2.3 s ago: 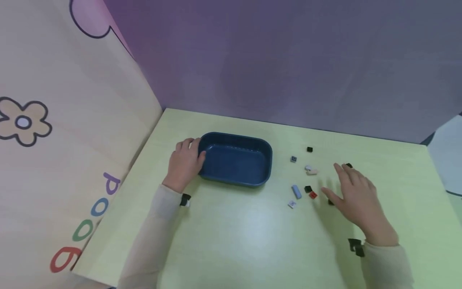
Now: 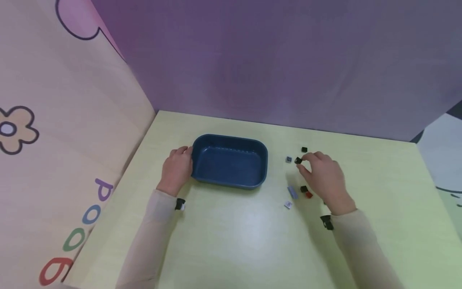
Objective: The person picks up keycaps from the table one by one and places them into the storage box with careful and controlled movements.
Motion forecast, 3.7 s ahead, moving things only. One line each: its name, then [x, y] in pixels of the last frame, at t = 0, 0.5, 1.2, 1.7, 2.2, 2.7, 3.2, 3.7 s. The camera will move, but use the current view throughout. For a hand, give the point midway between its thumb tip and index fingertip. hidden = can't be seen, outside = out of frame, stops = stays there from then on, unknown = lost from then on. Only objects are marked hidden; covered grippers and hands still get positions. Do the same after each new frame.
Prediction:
black square keycap: [298, 161] [265, 165] [241, 166] stops
black square keycap: [328, 201] [328, 201] [328, 201] [328, 201] [328, 201] [327, 201] [326, 198] [304, 177]
right hand: [302, 163] [268, 167] [278, 168] [308, 176] [333, 197] [332, 202] [330, 200] [308, 179]

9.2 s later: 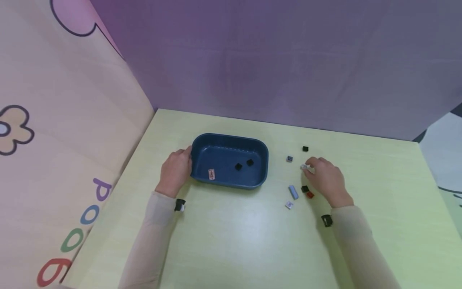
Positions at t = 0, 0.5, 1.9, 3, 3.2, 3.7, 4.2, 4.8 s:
white square keycap: [304, 167] [304, 167] [301, 165] [258, 170] [257, 165] stops
right hand: [306, 167] [305, 168] [303, 166] [264, 165] [273, 166] [304, 181] [313, 196] [313, 199]

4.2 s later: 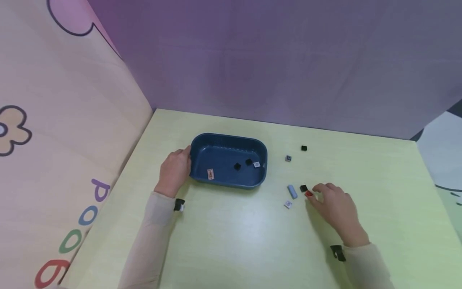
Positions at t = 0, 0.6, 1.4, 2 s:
red square keycap: [308, 193] [309, 193] [299, 182] [263, 166]
right hand: [312, 195] [312, 198] [304, 185] [267, 169]

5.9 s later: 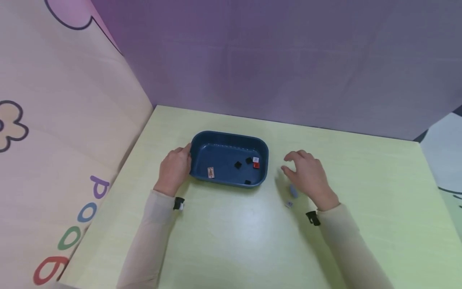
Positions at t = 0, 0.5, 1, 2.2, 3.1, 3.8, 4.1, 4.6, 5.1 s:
gray square keycap: hidden [289, 158] [290, 158] [263, 166] [218, 177] stops
black square keycap: hidden [305, 188] [305, 188] hidden hidden [304, 188] [304, 187] [300, 184] [272, 169]
right hand: [285, 164] [295, 160] [294, 159] [268, 169] [300, 178] [309, 190] [309, 191] [305, 186] [277, 171]

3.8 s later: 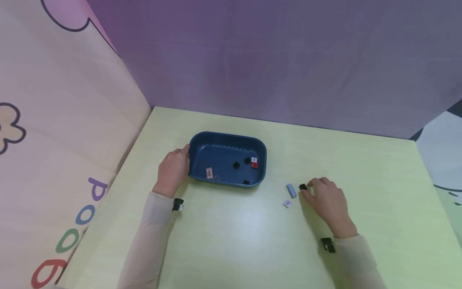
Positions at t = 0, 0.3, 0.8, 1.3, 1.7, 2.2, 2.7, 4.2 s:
black square keycap: [302, 187] [302, 187] [298, 183] [271, 168] [262, 170] [246, 172] stops
right hand: [307, 189] [307, 190] [303, 185] [276, 171] [265, 172] [289, 180] [298, 195] [292, 200]

